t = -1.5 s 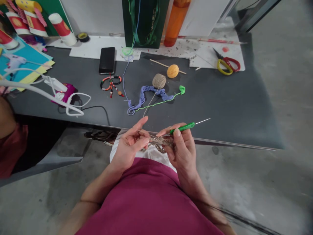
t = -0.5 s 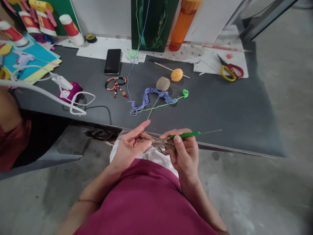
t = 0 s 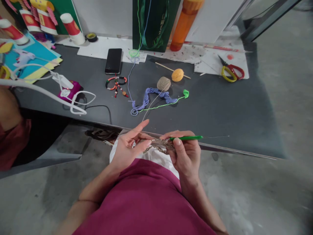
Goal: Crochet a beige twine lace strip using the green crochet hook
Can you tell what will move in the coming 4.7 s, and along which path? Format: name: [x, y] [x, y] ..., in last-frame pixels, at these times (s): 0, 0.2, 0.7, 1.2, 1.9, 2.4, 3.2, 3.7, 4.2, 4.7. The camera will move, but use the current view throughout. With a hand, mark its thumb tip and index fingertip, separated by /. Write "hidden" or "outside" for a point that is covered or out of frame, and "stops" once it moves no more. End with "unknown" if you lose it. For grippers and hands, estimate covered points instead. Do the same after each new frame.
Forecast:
green crochet hook: [187, 138] [188, 140] [187, 139] [187, 134] [191, 140] [190, 149] [181, 152] [178, 137] [181, 143] [181, 145]
beige crocheted lace strip: [161, 145] [161, 145] [160, 145] [161, 145] [162, 145] [161, 146] [152, 149] [159, 147] stops
left hand: [152, 141]/[148, 120] [152, 140]/[148, 120] [152, 140]/[148, 120] [153, 141]/[150, 121] [152, 142]/[150, 121] [153, 140]/[149, 120] [155, 141]/[157, 124] [158, 147]/[158, 125] [159, 145]/[153, 121] [158, 144]/[156, 121]
right hand: [173, 137]/[172, 139] [173, 138]/[172, 139] [173, 138]/[172, 140] [176, 133]/[174, 137] [176, 138]/[174, 140] [169, 145]/[165, 145] [164, 146]/[162, 142] [170, 137]/[165, 139] [168, 142]/[165, 141] [167, 142]/[166, 141]

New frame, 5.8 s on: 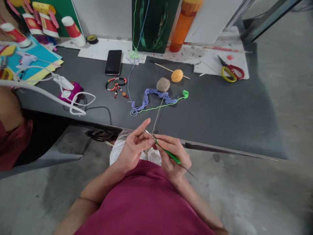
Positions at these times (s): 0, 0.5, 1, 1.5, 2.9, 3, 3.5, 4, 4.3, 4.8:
green crochet hook: [170, 154] [179, 142] [184, 141] [172, 135] [156, 129] [151, 127] [153, 128] [175, 141] [174, 141] [175, 144]
beige crocheted lace strip: [152, 148] [157, 145] [156, 147] [159, 154] [150, 140] [149, 138] [153, 137] [155, 144] stops
left hand: [156, 140]/[152, 119] [155, 144]/[157, 124] [155, 146]/[158, 126] [157, 153]/[162, 132] [135, 131]/[131, 113] [132, 129]/[129, 114] [133, 128]/[131, 111] [153, 136]/[155, 118] [157, 144]/[155, 118] [157, 139]/[149, 115]
right hand: [156, 146]/[156, 144] [167, 140]/[165, 140] [172, 139]/[170, 141] [167, 135]/[163, 138] [160, 140]/[161, 135] [162, 139]/[164, 136] [163, 139]/[164, 131] [160, 140]/[159, 139] stops

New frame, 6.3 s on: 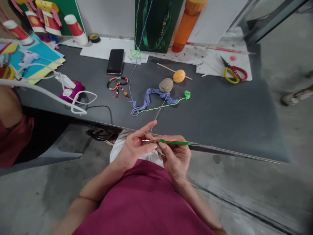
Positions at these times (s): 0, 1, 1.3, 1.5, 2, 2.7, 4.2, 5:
green crochet hook: [175, 142] [189, 143] [186, 135] [177, 139] [175, 149] [184, 135] [182, 148] [180, 140]
left hand: [158, 145]/[156, 123] [157, 142]/[156, 122] [157, 143]/[159, 126] [161, 146]/[161, 126] [158, 141]/[157, 124] [156, 145]/[161, 132] [158, 142]/[154, 120] [158, 142]/[157, 124]
right hand: [158, 141]/[161, 142] [172, 140]/[173, 141] [173, 136]/[172, 138] [165, 137]/[167, 139] [160, 143]/[161, 143] [174, 135]/[173, 137] [165, 141]/[165, 142] [166, 137]/[164, 139]

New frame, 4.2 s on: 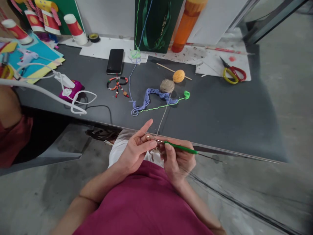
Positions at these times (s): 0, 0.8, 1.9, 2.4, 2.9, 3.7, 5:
green crochet hook: [181, 148] [179, 140] [175, 138] [176, 143] [178, 142] [177, 149] [183, 136]
beige crocheted lace strip: [156, 149] [158, 148] [160, 152] [159, 148] [159, 148] [159, 148] [162, 146]
left hand: [157, 142]/[153, 120] [157, 142]/[157, 124] [161, 148]/[162, 130] [158, 142]/[155, 123] [159, 144]/[157, 123] [159, 143]/[154, 120] [155, 146]/[156, 124]
right hand: [165, 141]/[165, 142] [165, 137]/[163, 139] [167, 137]/[165, 140] [163, 139]/[162, 140] [165, 139]/[164, 140] [163, 144]/[163, 142] [173, 135]/[173, 136]

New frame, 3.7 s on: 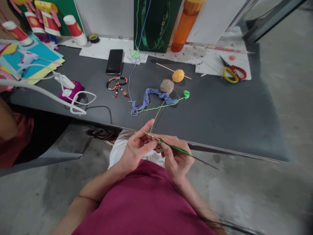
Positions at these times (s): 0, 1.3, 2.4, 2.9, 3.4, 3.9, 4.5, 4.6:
green crochet hook: [177, 148] [183, 135] [188, 140] [188, 137] [193, 139] [194, 157] [172, 163] [171, 162]
beige crocheted lace strip: [158, 148] [162, 146] [164, 146] [160, 145] [164, 147] [164, 151] [154, 146] [152, 148]
left hand: [159, 143]/[154, 120] [155, 146]/[156, 124] [159, 144]/[156, 119] [159, 148]/[158, 123] [158, 146]/[160, 132] [157, 144]/[156, 124] [158, 142]/[153, 120] [159, 143]/[158, 124]
right hand: [162, 143]/[163, 142] [172, 135]/[172, 136] [174, 139]/[174, 140] [176, 137]/[174, 137] [178, 140]/[179, 141] [170, 152]/[167, 150] [160, 149]/[156, 146] [160, 150]/[157, 147]

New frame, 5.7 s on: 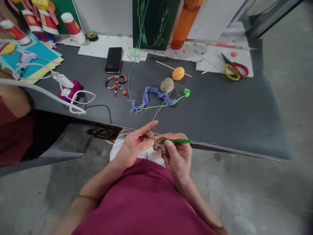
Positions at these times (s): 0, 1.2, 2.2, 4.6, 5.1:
green crochet hook: [177, 140] [184, 136] [175, 142] [154, 107] [154, 107]
beige crocheted lace strip: [158, 146] [157, 150] [155, 147] [138, 116] [140, 116]
left hand: [157, 142]/[157, 123] [154, 147]/[160, 132] [156, 141]/[156, 123] [138, 106]/[135, 97] [139, 107]/[136, 98]
right hand: [163, 140]/[165, 140] [176, 134]/[172, 137] [162, 139]/[162, 139] unknown

